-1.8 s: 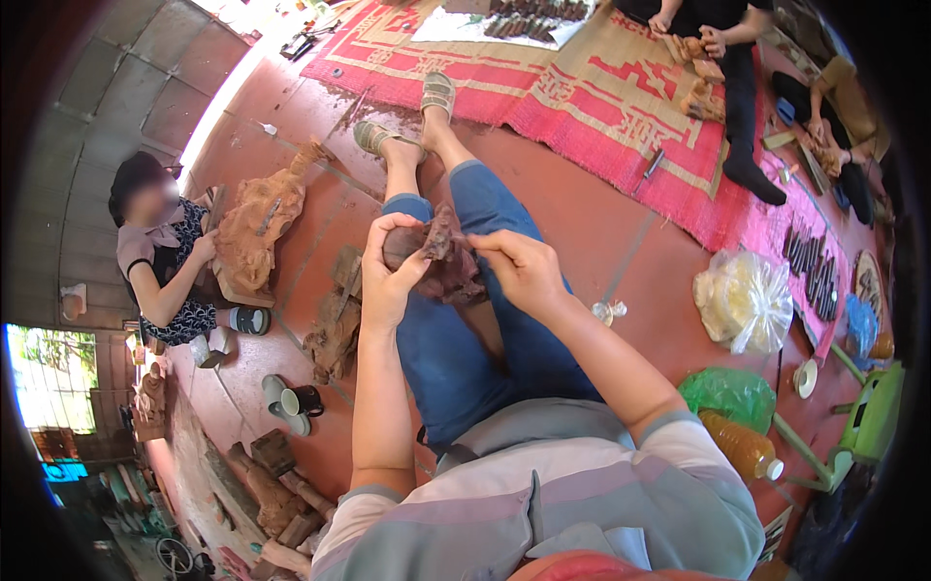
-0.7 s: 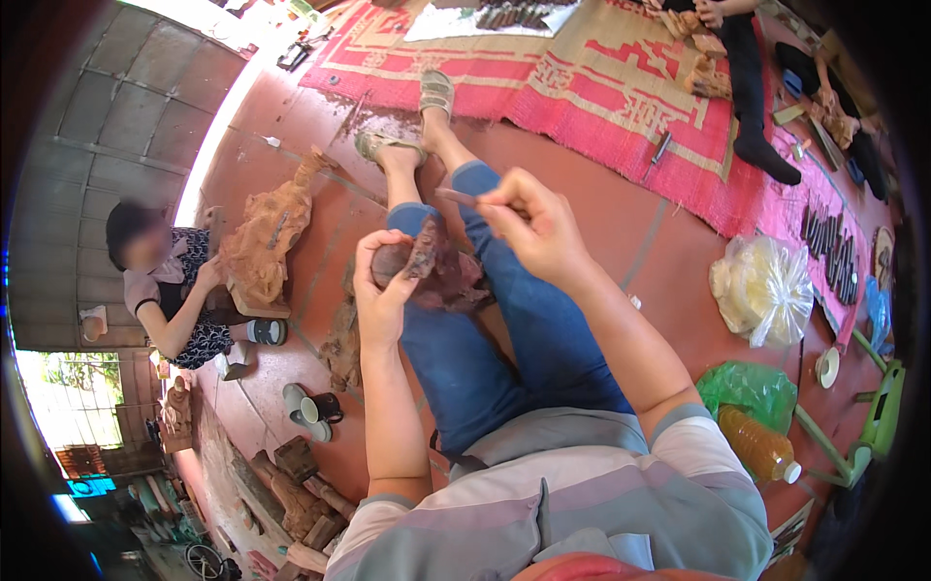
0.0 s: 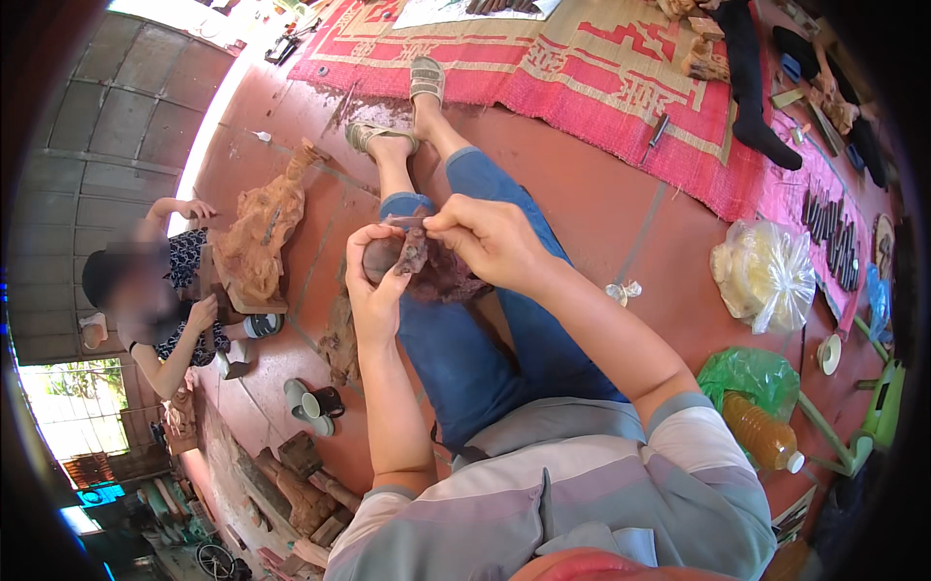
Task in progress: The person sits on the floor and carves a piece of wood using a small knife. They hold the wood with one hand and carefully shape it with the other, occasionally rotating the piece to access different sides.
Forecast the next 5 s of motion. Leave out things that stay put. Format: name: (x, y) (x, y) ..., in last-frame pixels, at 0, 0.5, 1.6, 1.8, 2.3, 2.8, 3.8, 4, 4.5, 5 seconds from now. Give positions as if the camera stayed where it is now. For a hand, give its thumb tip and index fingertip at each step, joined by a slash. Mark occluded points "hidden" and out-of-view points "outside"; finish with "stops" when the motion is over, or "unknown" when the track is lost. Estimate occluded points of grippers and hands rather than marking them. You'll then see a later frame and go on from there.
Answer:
small thin carving knife: (409, 221) (465, 207) (402, 220) (455, 205) (429, 218) (531, 167) (479, 215) (501, 202) (453, 261) (442, 281)
left hand: (408, 268)/(385, 233) (410, 276)/(383, 236) (409, 289)/(383, 246) (414, 277)/(388, 242) (435, 271)/(407, 238) (447, 273)/(421, 236) (437, 250)/(400, 222) (422, 244)/(393, 221) (401, 231)/(400, 221) (393, 237)/(413, 238)
right hand: (455, 223)/(451, 220) (479, 208)/(472, 206) (455, 228)/(430, 214) (481, 221)/(459, 202) (483, 198)/(454, 192) (550, 170)/(535, 160) (507, 206)/(505, 203) (516, 197)/(521, 196) (468, 230)/(468, 224) (453, 240)/(453, 233)

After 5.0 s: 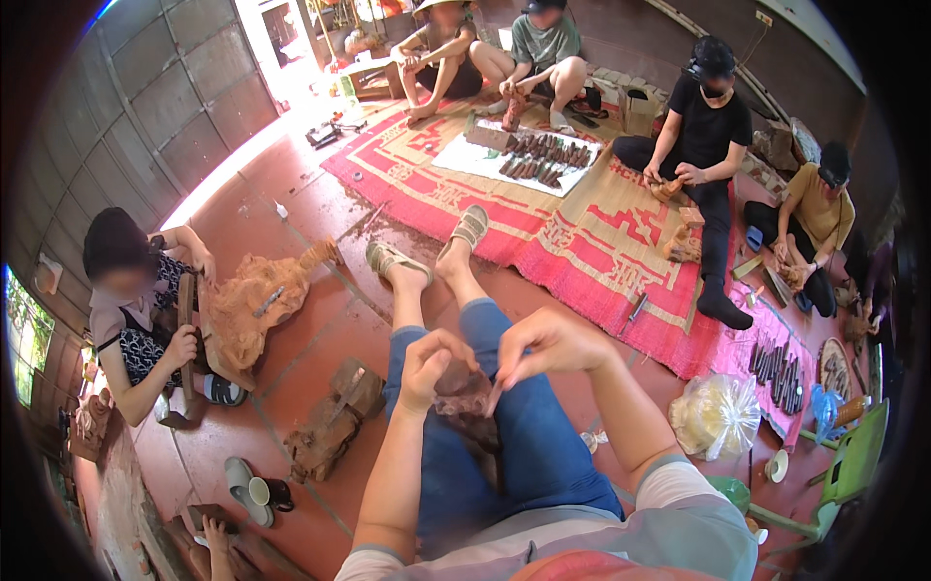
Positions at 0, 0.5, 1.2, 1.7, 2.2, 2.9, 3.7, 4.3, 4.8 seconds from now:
small thin carving knife: (495, 397) (500, 354) (485, 350) (466, 404) (484, 392) (489, 353) (477, 366) (473, 418) (493, 325)
left hand: (449, 353)/(461, 358) (442, 329)/(470, 336) (431, 342)/(454, 331) stops
right hand: (513, 366)/(511, 361) (507, 348)/(509, 343) (498, 351)/(504, 345) (480, 371)/(479, 368) (493, 360)/(492, 356) (498, 345)/(504, 341) (487, 341)/(484, 337) (480, 375)/(479, 372) (505, 311)/(514, 311)

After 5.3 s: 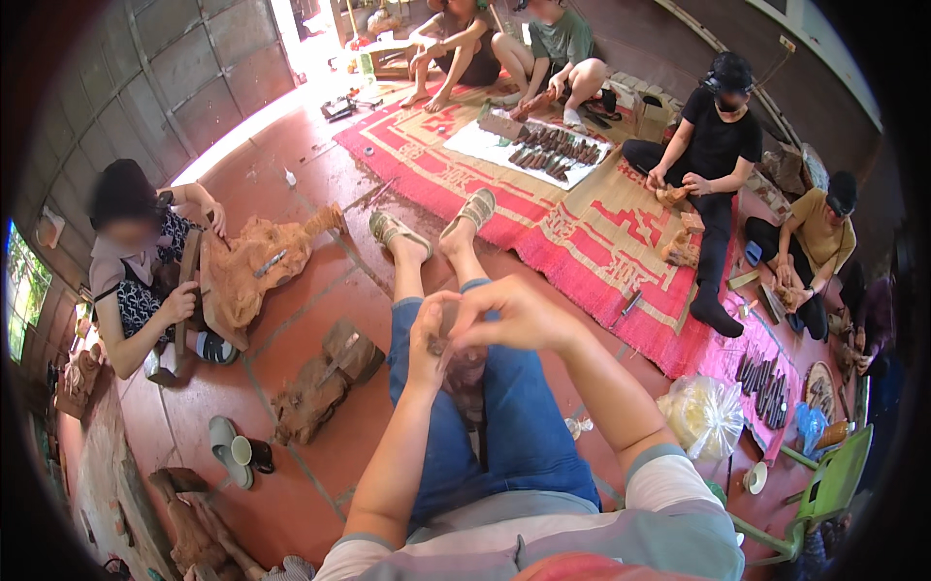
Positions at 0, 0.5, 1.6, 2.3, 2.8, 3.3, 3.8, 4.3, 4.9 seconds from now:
small thin carving knife: (445, 356) (504, 310) (477, 315) (476, 327) (459, 368) (479, 334) (453, 359) (476, 323) (476, 323)
right hand: (471, 327)/(473, 322) (515, 302)/(521, 302) (489, 312)/(484, 307) (491, 328)/(484, 317) (479, 353)/(473, 348) (491, 330)/(483, 324) (474, 341)/(467, 337) (490, 321)/(484, 316) (485, 316)/(481, 313)

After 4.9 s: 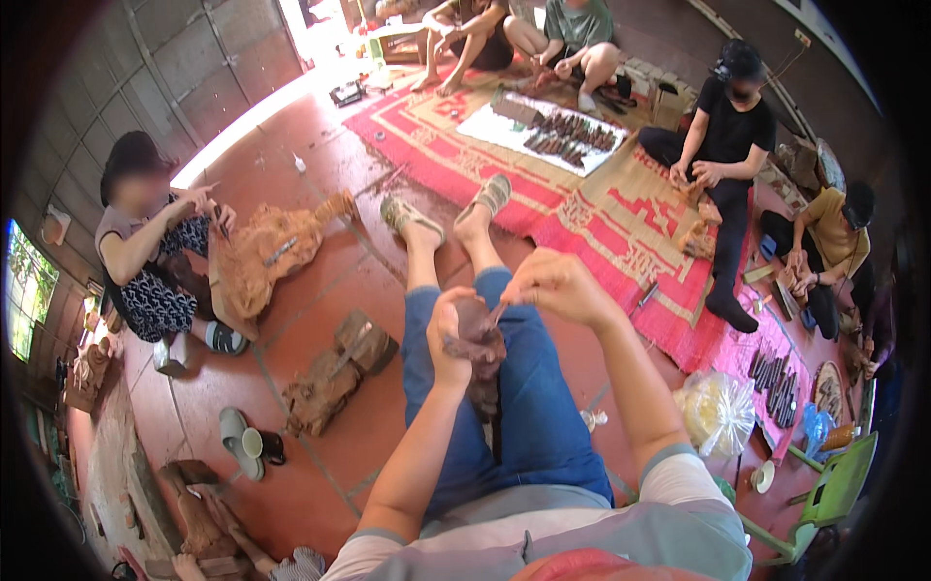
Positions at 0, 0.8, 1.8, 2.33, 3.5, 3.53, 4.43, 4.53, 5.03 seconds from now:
small thin carving knife: (496, 314) (482, 330) (471, 345) (473, 344) (499, 326) (501, 324) (493, 325) (470, 345) (488, 323)
right hand: (506, 307)/(502, 304) (505, 318)/(501, 312) (493, 335)/(490, 329) (495, 330)/(491, 324) (511, 324)/(509, 316) (513, 323)/(512, 316) (505, 324)/(503, 318) (495, 331)/(493, 324) (499, 324)/(497, 318)

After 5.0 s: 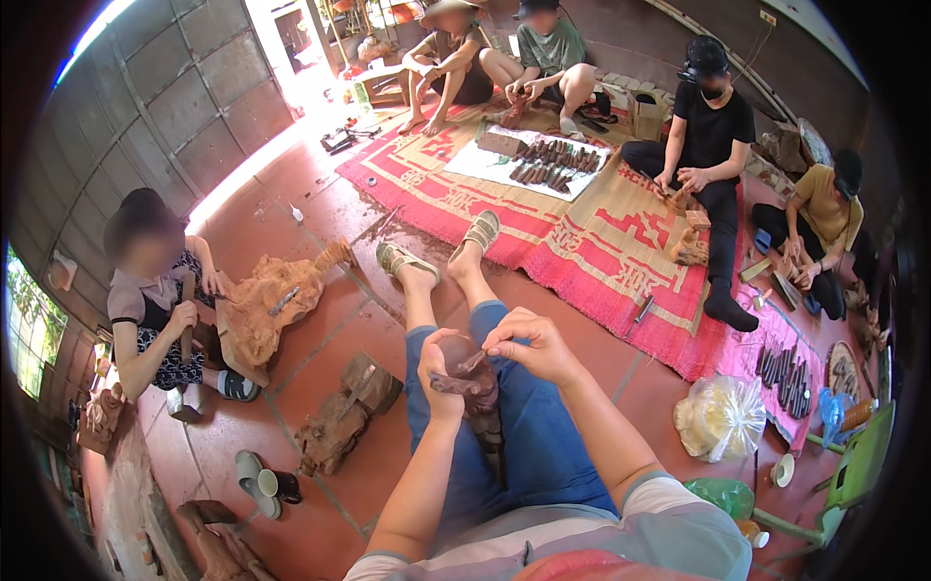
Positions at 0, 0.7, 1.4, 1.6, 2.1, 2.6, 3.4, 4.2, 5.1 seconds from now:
small thin carving knife: (474, 360) (451, 385) (467, 359) (461, 364) (447, 376) (460, 374) (437, 375) hidden (447, 360)
right hand: (485, 361)/(482, 354) (469, 375)/(468, 367) (479, 354)/(477, 347) (469, 369)/(466, 363) (466, 363)/(463, 358) (475, 370)/(474, 364) (452, 366)/(448, 359) (448, 387)/(452, 379) (465, 363)/(464, 359)

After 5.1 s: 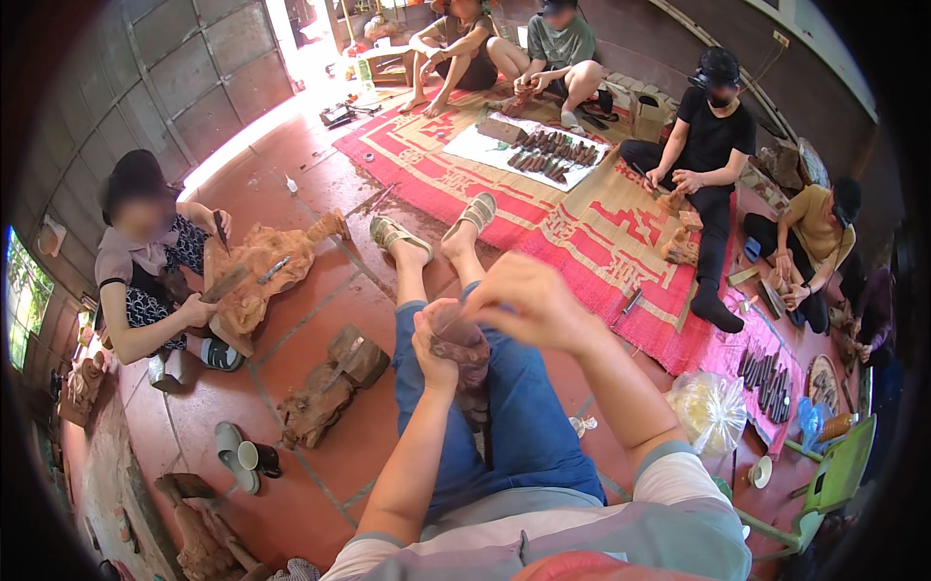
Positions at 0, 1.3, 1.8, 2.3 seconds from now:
dark reddish-brown wooden figurine: (464, 349) (466, 374) (465, 345) (471, 352)
right hand: (471, 328)/(470, 322) (455, 355)/(462, 347) (471, 334)/(477, 326) (457, 333)/(462, 322)

